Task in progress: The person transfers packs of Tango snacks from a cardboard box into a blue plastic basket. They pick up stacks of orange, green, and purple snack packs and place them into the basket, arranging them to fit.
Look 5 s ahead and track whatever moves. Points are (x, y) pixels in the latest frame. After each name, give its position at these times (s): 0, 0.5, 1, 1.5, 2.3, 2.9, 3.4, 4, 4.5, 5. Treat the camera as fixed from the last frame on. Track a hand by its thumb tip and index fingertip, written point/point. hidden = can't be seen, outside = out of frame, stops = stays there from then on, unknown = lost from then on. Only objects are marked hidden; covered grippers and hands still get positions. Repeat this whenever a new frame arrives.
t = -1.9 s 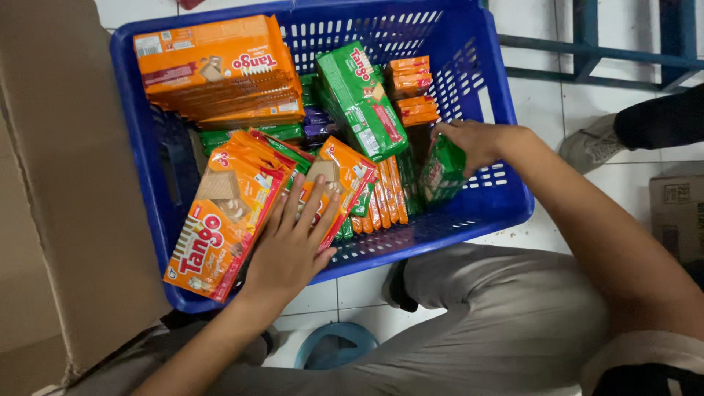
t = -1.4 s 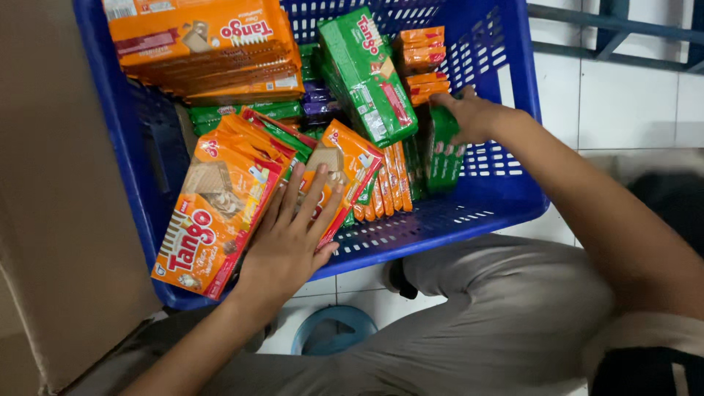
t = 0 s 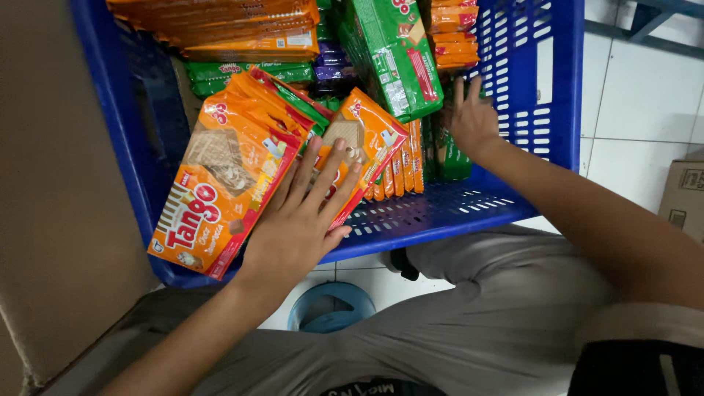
stack of green Tango packs: (451, 137) (452, 139) (452, 143) (447, 145) (433, 144) (438, 148) (454, 128) (477, 192) stops
stack of orange Tango packs: (354, 152) (354, 152) (354, 152) (354, 152) (354, 152) (354, 152) (351, 149) (351, 156) (374, 164) (393, 139)
left hand: (347, 228)/(360, 162) (349, 227)/(361, 162) (351, 227)/(362, 160) (352, 228)/(361, 160) (348, 225)/(361, 157) (350, 229)/(363, 160) (348, 230)/(331, 163) (351, 222)/(321, 158) (361, 232)/(331, 136) (407, 233)/(336, 121)
right hand: (442, 114)/(463, 76) (431, 120)/(446, 79) (435, 125)/(438, 88) (426, 113)/(444, 78) (419, 109)/(437, 72) (414, 110)/(443, 74) (443, 102)/(447, 103) (386, 191)/(346, 87) (408, 177)/(387, 76) (443, 107)/(426, 71)

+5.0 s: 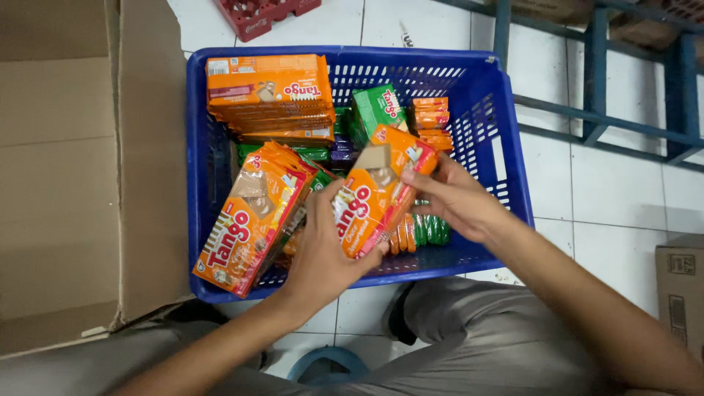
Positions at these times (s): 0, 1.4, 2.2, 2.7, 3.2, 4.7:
stack of orange Tango packs: (380, 192) (453, 199) (424, 213) (423, 214) (419, 203) (419, 203)
stack of green Tango packs: (382, 116) (382, 116) (382, 116) (382, 116) (383, 137) (406, 238)
stack of orange Tango packs: (251, 220) (275, 209) (272, 207) (269, 208) (264, 205) (252, 224)
left hand: (386, 249)/(342, 176) (319, 211)/(299, 166) (291, 226)/(237, 160) (295, 245)/(243, 160) (318, 240)/(271, 156) (373, 259)/(381, 207)
right hand: (407, 170)/(402, 154) (440, 195)/(464, 176) (417, 205)/(436, 192) (414, 212)/(435, 195) (388, 155)/(410, 120) (429, 277)/(393, 210)

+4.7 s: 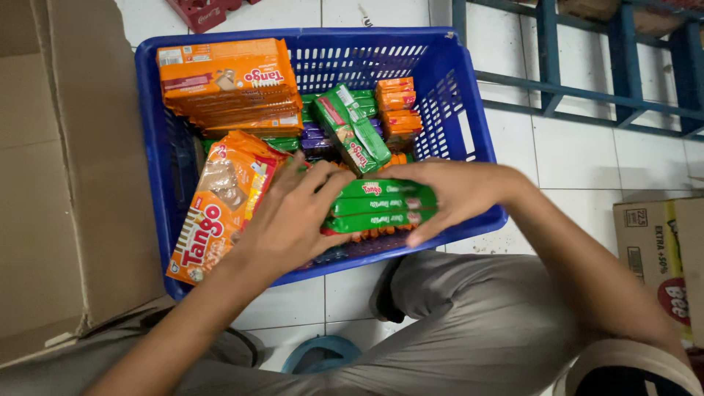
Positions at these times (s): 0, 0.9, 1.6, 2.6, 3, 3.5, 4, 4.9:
stack of green Tango packs: (380, 205) (433, 175) (422, 183) (413, 179) stops
stack of orange Tango packs: (223, 209) (246, 200) (242, 202) (247, 186) (243, 186) (236, 191) (235, 190) (231, 190)
left hand: (351, 233)/(354, 180) (271, 172)/(236, 129) (265, 180)/(233, 139) (280, 188)/(226, 131) (276, 197)/(237, 123) (275, 198)/(238, 123) (276, 196)/(237, 122) (266, 185)/(189, 116)
right hand: (406, 242)/(366, 183) (411, 172)/(448, 141) (406, 182)/(433, 159) (399, 140)/(394, 106) (382, 129)/(383, 106) (350, 139)/(358, 97) (364, 128)/(360, 118) (361, 144)/(364, 99)

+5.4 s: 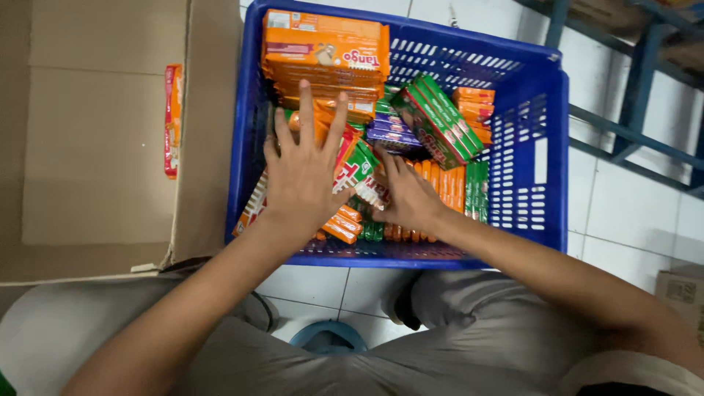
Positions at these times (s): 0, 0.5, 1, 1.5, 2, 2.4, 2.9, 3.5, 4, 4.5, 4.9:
stack of orange Tango packs: (365, 176) (402, 172) (450, 189) (463, 208) (474, 179) (524, 189) (500, 204) stops
stack of orange Tango packs: (295, 176) (285, 180) (279, 178) (291, 170) (291, 170) (291, 170) (291, 170) (281, 173) (303, 164) (419, 170) (455, 192)
left hand: (354, 193)/(343, 95) (331, 191)/(362, 141) (358, 192)/(366, 135) (411, 217)/(432, 172) (479, 206)/(490, 206) (423, 202)/(429, 156) (379, 186)/(371, 145) (341, 183)/(328, 107) (323, 188)/(293, 98) (439, 186)/(393, 115) (473, 221)/(422, 143)
right hand: (373, 216)/(377, 146) (421, 215)/(415, 153) (481, 206)/(467, 168) (507, 211)/(468, 188) (488, 152)/(457, 171) (509, 177)/(567, 132) (482, 196)/(509, 157) (477, 194)/(502, 149) (414, 187)/(428, 154) (461, 136)/(456, 111) (442, 174)/(487, 130)

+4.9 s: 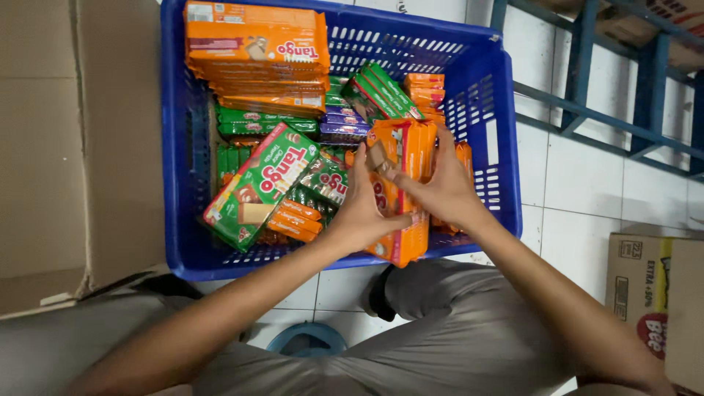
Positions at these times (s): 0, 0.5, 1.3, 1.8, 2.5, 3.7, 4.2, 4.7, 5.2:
stack of green Tango packs: (382, 97) (382, 97) (382, 97) (382, 97) (382, 97) (352, 97) (358, 114) (370, 178) (371, 196)
stack of orange Tango packs: (400, 189) (436, 190) (412, 190) (420, 191) (410, 188) (378, 194) stops
left hand: (421, 217)/(366, 141) (367, 227)/(357, 190) (355, 226)/(350, 194) (351, 227)/(346, 194) (348, 231)/(345, 193) (336, 221)/(338, 205) (340, 223)/(339, 205) (346, 217)/(341, 204) (349, 216)/(341, 204)
right hand: (388, 172)/(430, 122) (427, 176)/(460, 139) (408, 173)/(439, 143) (409, 180)/(438, 143) (407, 203)/(429, 143) (389, 137)/(397, 96) (392, 138)/(405, 108) (388, 203)/(406, 167) (369, 166)/(384, 119)

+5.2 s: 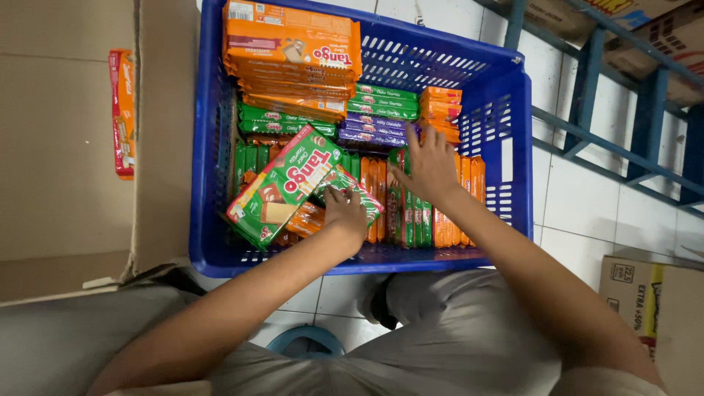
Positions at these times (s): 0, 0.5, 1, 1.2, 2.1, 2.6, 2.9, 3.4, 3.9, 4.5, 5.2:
stack of green Tango packs: (352, 196) (356, 205) (347, 203) (346, 188) (363, 203) (357, 203) (364, 190) (375, 191) (384, 202) (407, 214) (407, 214)
stack of green Tango packs: (284, 186) (284, 186) (282, 179) (276, 178) (283, 159) (284, 160) (281, 160) (274, 163) (280, 175) (342, 161) (396, 167)
left hand: (368, 219)/(359, 207) (355, 206)/(362, 188) (344, 202)/(349, 182) (341, 207)/(339, 172) (324, 201)/(354, 166) (326, 205)/(352, 165) (330, 187)/(325, 136) (325, 164)/(301, 138) (305, 170)/(281, 123) (369, 169)/(329, 117) (413, 193)/(369, 145)
right hand: (390, 171)/(408, 126) (397, 177)/(405, 158) (352, 235)/(348, 172) (361, 227)/(357, 167) (365, 228)/(375, 206) (340, 221)/(358, 170) (355, 203)/(369, 143) (357, 178)/(387, 132) (369, 180)/(380, 152) (387, 112)/(389, 121) (424, 90)/(428, 105)

